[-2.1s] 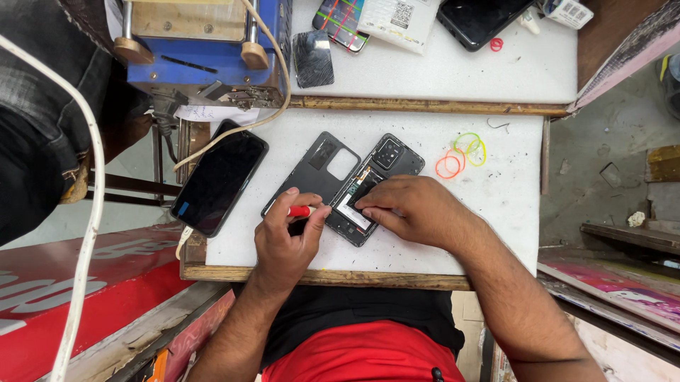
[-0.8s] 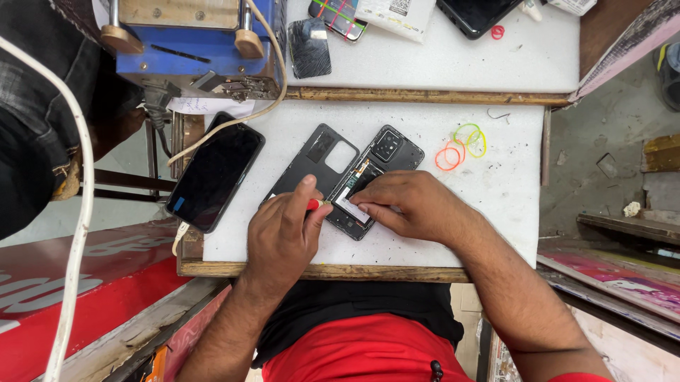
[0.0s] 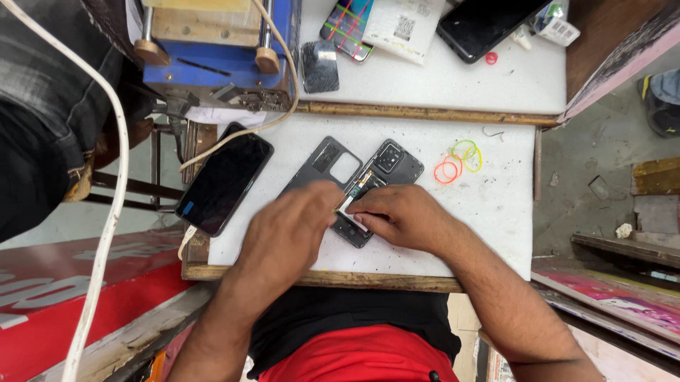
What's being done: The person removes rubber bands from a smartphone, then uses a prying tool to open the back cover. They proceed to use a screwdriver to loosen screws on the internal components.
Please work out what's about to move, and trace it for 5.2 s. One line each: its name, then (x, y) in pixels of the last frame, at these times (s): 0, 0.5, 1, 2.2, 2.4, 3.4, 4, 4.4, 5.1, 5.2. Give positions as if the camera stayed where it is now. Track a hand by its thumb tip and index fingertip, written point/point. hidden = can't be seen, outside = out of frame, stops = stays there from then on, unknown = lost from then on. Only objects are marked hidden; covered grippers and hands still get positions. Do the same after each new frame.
red-handled screwdriver: (323, 209) (321, 204) hidden (328, 204) (330, 204) hidden (282, 198) (293, 213) hidden hidden
dark gray phone back cover: (319, 177) (319, 177) (319, 177) (319, 177) (319, 177) (316, 184) (329, 166) (334, 162) stops
left hand: (329, 218)/(338, 198) (335, 212)/(324, 189) (335, 211)/(327, 197) (344, 211)/(329, 190) (339, 204)/(327, 187) (306, 233)/(290, 190) (290, 205)/(285, 181) (312, 214)/(287, 187) (326, 233)/(329, 217) (333, 229)/(331, 213)
right hand: (359, 220)/(353, 211) (350, 219)/(347, 211) (354, 217)/(349, 205) (355, 212)/(347, 199) (350, 213)/(347, 200) (345, 206)/(348, 201) (350, 181)/(345, 170) (369, 188)/(366, 184) (354, 213)/(352, 204) (354, 212)/(352, 204)

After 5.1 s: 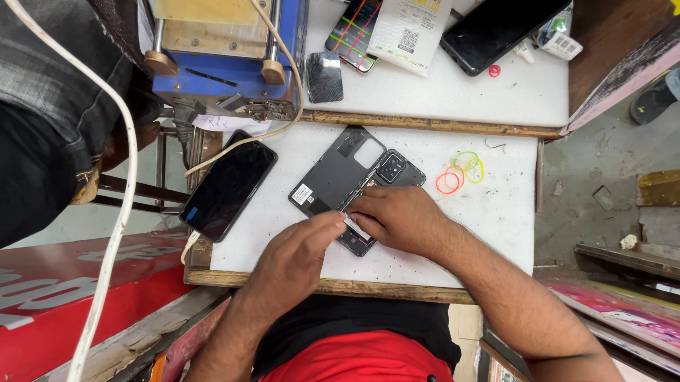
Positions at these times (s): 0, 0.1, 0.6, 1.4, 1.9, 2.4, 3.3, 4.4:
red-handled screwdriver: hidden hidden hidden (323, 217) (322, 214) (322, 213) (322, 211) (291, 222)
left hand: (327, 240)/(331, 224) (334, 237)/(333, 220) (327, 232)/(323, 221) (330, 222)/(327, 204) (334, 220)/(323, 203) (337, 221)/(327, 212) (337, 217)/(323, 198) (311, 220)/(285, 202)
right hand: (355, 220)/(354, 211) (356, 219)/(354, 211) (348, 226)/(342, 213) (348, 220)/(344, 208) (344, 222)/(344, 210) (341, 223)/(344, 210) (347, 217)/(345, 205) (337, 219)/(344, 208)

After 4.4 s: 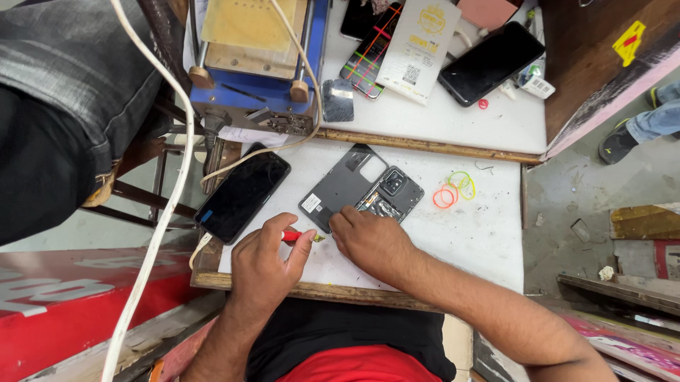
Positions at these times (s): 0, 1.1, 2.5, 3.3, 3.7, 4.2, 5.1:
red-handled screwdriver: (294, 236) (293, 228) (319, 247) hidden hidden hidden (318, 239)
left hand: (313, 235)/(290, 216) (307, 228)/(289, 210) (326, 248)/(321, 227) (343, 248)/(344, 234) (345, 245)/(342, 227) (342, 245)/(336, 227) (337, 238)/(320, 223)
right hand: (336, 236)/(344, 226) (333, 227)/(337, 219) (352, 226)/(341, 216) (352, 240)/(347, 232) (352, 239)/(349, 229) (348, 245)/(344, 234) (348, 247)/(346, 238)

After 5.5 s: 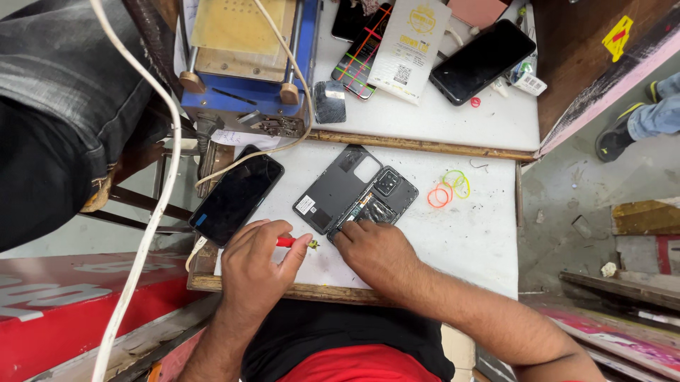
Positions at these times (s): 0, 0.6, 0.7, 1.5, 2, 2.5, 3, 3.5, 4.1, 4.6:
red-handled screwdriver: (288, 242) (289, 245) (288, 244) (323, 238) (326, 242) hidden hidden hidden hidden hidden
left hand: (309, 239)/(286, 227) (309, 241)/(287, 231) (312, 241)/(289, 229) (338, 238)/(325, 220) (339, 244)/(331, 225) (349, 249)/(356, 233) (340, 239)/(355, 222) (349, 243)/(366, 230) (350, 237)/(351, 223) (357, 236)/(359, 216)
right hand: (353, 253)/(346, 242) (350, 239)/(347, 229) (347, 226)/(345, 214) (366, 229)/(357, 224) (364, 231)/(356, 226) (362, 231)/(358, 225) (359, 233)/(356, 224) (364, 241)/(361, 224) stops

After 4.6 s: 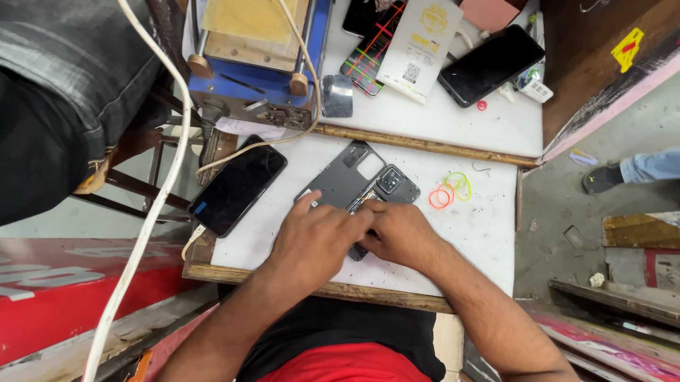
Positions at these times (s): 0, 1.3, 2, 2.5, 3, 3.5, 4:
red-handled screwdriver: hidden (314, 221) (309, 220) (312, 229) (318, 233) (320, 237) (328, 243)
left hand: (356, 234)/(360, 214) (329, 226)/(316, 201) (324, 225)/(310, 200) (325, 234)/(307, 205) (333, 241)/(319, 211) (336, 244)/(322, 214) (341, 251)/(328, 221)
right hand: (360, 237)/(360, 224) (360, 233)/(356, 226) (335, 190)/(341, 183) (366, 224)/(361, 219) (374, 222)/(374, 217) (389, 226)/(389, 217) (399, 236)/(398, 226)

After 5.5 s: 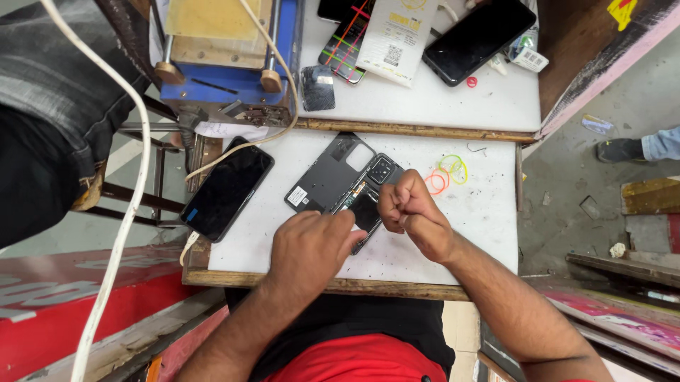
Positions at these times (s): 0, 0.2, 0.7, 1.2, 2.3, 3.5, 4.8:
red-handled screwdriver: hidden hidden hidden hidden (321, 230) (334, 235) (349, 232)
left hand: (356, 239)/(348, 227) (347, 240)/(360, 231) (348, 237)/(353, 219) (352, 234)/(351, 223) (342, 232)/(322, 212) (352, 241)/(334, 215) (362, 241)/(348, 217)
right hand: (406, 225)/(407, 203) (404, 227)/(408, 202) (401, 223)/(405, 200) (373, 221)/(363, 215) (368, 241)/(362, 234) (370, 233)/(367, 224) (368, 233)/(364, 225)

